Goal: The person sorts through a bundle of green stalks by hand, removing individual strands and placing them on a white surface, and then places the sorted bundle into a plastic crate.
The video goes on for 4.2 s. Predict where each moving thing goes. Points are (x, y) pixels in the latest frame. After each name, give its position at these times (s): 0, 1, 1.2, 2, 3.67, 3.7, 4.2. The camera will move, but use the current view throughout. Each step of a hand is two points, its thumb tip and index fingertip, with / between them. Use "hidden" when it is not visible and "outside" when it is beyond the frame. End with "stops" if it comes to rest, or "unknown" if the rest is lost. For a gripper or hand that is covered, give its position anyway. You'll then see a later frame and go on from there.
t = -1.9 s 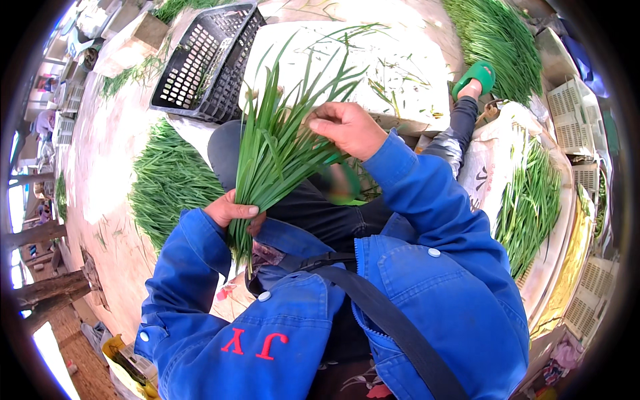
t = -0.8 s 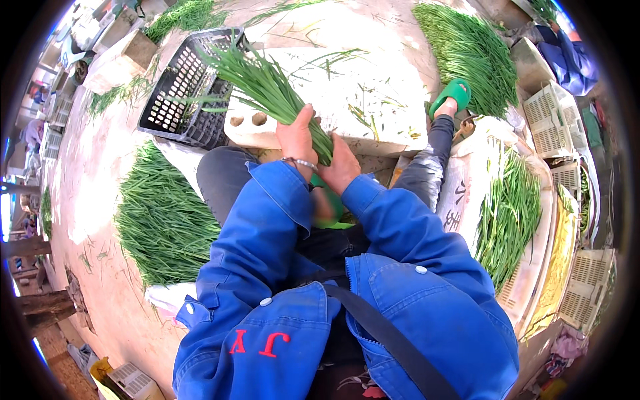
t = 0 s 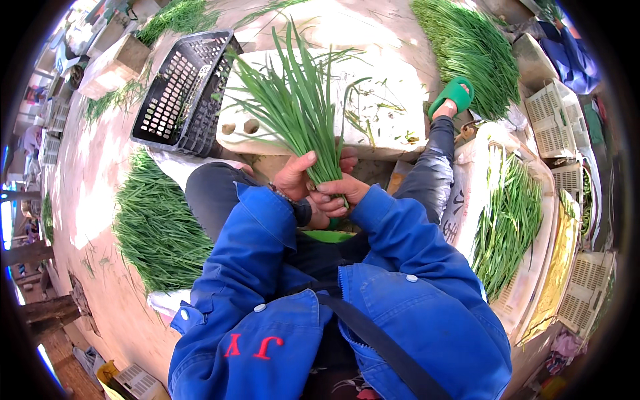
bundle of trimmed green chives: (308, 125) (290, 127) (291, 127) (299, 124) (300, 120) (301, 118) (307, 121)
left hand: (313, 149)/(339, 143) (311, 170)/(323, 153) (311, 172)/(321, 154) (317, 164)/(327, 147) (315, 163)/(331, 139) (316, 164)/(332, 140) (320, 172)/(333, 144)
right hand: (322, 185)/(319, 189) (294, 136)/(300, 127) (306, 134)/(308, 131) (329, 105)/(320, 97) (380, 115)/(372, 120) (375, 131)/(371, 130) (346, 148)/(347, 141)

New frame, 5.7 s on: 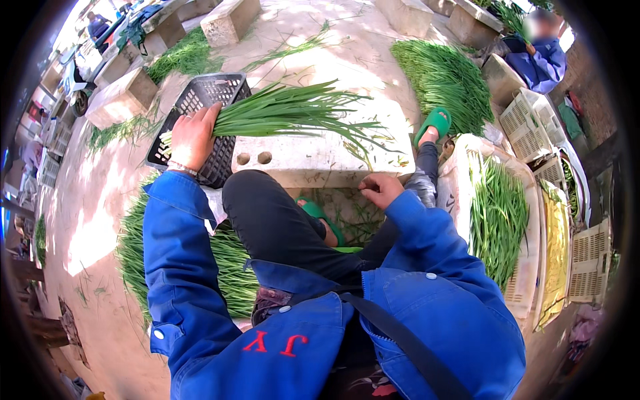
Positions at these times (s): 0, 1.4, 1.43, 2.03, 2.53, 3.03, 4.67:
bundle of trimmed green chives: (265, 113) (222, 218) (224, 222) (223, 224) (223, 228) (225, 231) (227, 238)
left hand: (211, 127)/(220, 103) (171, 218)/(188, 196) (168, 224)/(185, 202) (163, 235)/(180, 209) (162, 243)/(176, 216) (165, 256)/(176, 227) (166, 261)/(174, 229)
right hand: (361, 192)/(363, 187) (413, 109)/(419, 107) (406, 112)/(411, 109) (300, 229)/(296, 224) (311, 227)/(310, 225) (300, 216)/(295, 217) (343, 163)/(345, 151)

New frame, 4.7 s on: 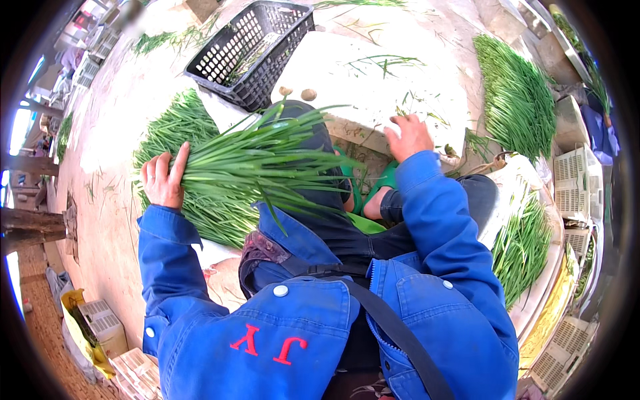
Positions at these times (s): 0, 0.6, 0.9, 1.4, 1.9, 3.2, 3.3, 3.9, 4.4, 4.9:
bundle of trimmed green chives: (240, 165) (254, 164) (253, 165) (254, 164) (250, 166) (245, 168) (239, 167) (259, 95) (304, 87) (203, 72)
left hand: (170, 174)/(186, 143) (186, 162)/(204, 138) (184, 165)/(203, 139) (187, 165)/(206, 140) (183, 168)/(204, 140) (191, 166)/(207, 139) (194, 165)/(209, 139) (204, 98)/(221, 67) (222, 91)/(240, 61) (171, 118)/(161, 100)
right hand: (389, 128)/(397, 116) (361, 126)/(355, 122) (330, 126)/(324, 124) (338, 117)/(334, 123) (337, 116)/(335, 112) (298, 150)/(298, 144) (293, 154)/(293, 148) (298, 143)/(297, 136) (313, 184)/(314, 180) (383, 163)/(384, 161)

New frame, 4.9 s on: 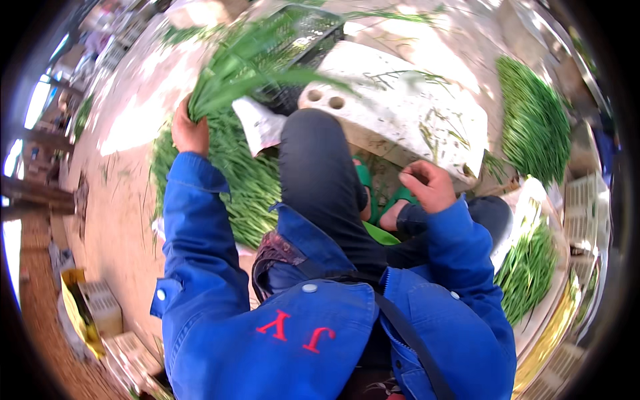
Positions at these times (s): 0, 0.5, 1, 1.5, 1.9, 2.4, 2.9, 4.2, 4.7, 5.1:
bundle of trimmed green chives: (235, 72) (195, 182) (237, 182) (230, 191) hidden hidden hidden hidden hidden hidden
bundle of untrimmed green chives: hidden hidden hidden hidden hidden hidden hidden hidden (507, 248) (514, 280)
left hand: (199, 113)/(191, 95) (211, 173)/(213, 172) (273, 190)/(275, 193) (256, 197)/(258, 208) (272, 184)/(269, 187) (266, 200)/(262, 205) (282, 162)/(273, 165) (374, 113)/(376, 108) (390, 117)/(394, 110) (396, 120)/(399, 116)
right hand: (404, 178)/(405, 175) (429, 166)/(428, 166) (433, 167)/(431, 159) (436, 168)/(436, 160) (458, 153)/(458, 154) (443, 142)/(443, 142) (467, 162)/(468, 159) (501, 202)/(514, 198) (510, 214)/(514, 205) (542, 269)/(549, 261)

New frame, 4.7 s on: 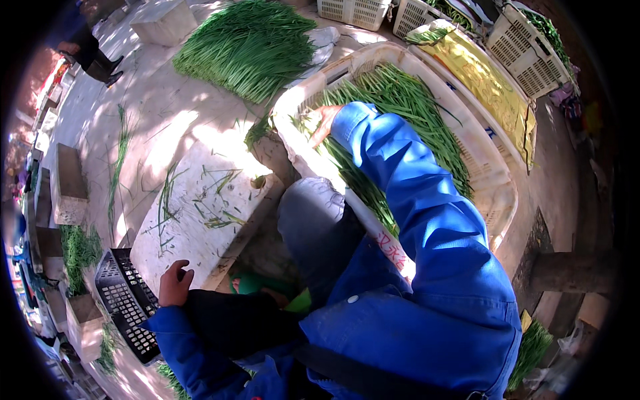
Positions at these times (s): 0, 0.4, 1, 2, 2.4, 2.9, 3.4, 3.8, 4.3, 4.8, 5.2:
bundle of untrimmed green chives: (352, 150) (391, 154) (411, 160) (151, 313) (166, 256) (156, 200) (131, 207) (142, 201) (130, 187) (193, 233) (200, 280)
left hand: (191, 273)/(186, 264) (193, 273)/(190, 263) (387, 165)/(367, 126) (134, 326)/(158, 287) (169, 257)/(178, 230) (186, 232)/(179, 211) (144, 213)/(134, 201) (156, 216)/(140, 200) (168, 238)/(177, 224) (189, 248)/(195, 229) (174, 262)/(186, 233)
right hand: (312, 144)/(307, 128) (390, 109)/(384, 92) (407, 116)/(395, 107) (234, 367)/(221, 379) (249, 296)/(223, 305) (141, 205)/(136, 192) (135, 230)/(122, 199) (124, 211)/(119, 192) (107, 185)/(108, 170) (189, 258)/(181, 249) (217, 297)/(193, 298)

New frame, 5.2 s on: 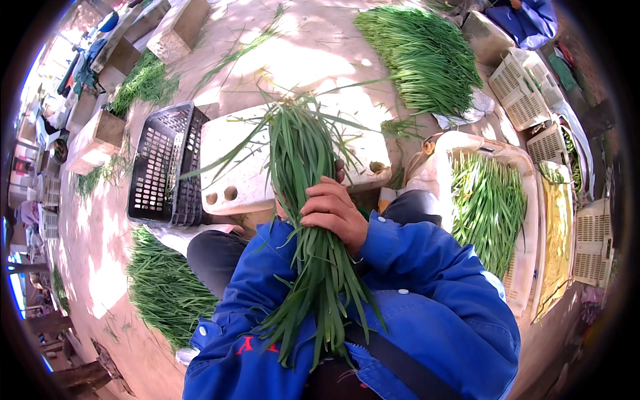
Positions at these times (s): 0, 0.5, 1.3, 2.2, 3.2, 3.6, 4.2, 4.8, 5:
bundle of untrimmed green chives: (310, 205) (311, 189) (281, 127) (302, 142) (307, 147) (304, 143) (302, 147) (303, 151) (308, 153)
left hand: (291, 170)/(323, 158) (261, 150)/(309, 128) (290, 150)/(299, 142) (307, 178)/(301, 154) (301, 187)/(294, 152) (304, 180)/(296, 158) (303, 182)/(299, 164) (298, 182)/(296, 166) (302, 187)/(300, 171)
right hand: (316, 231)/(307, 218) (318, 207)/(315, 187) (321, 221)/(299, 214) (338, 98)/(339, 95) (346, 97)/(352, 88) (405, 63)/(407, 75) (366, 86)/(371, 79) (359, 93)/(360, 92) (388, 79)/(390, 80)

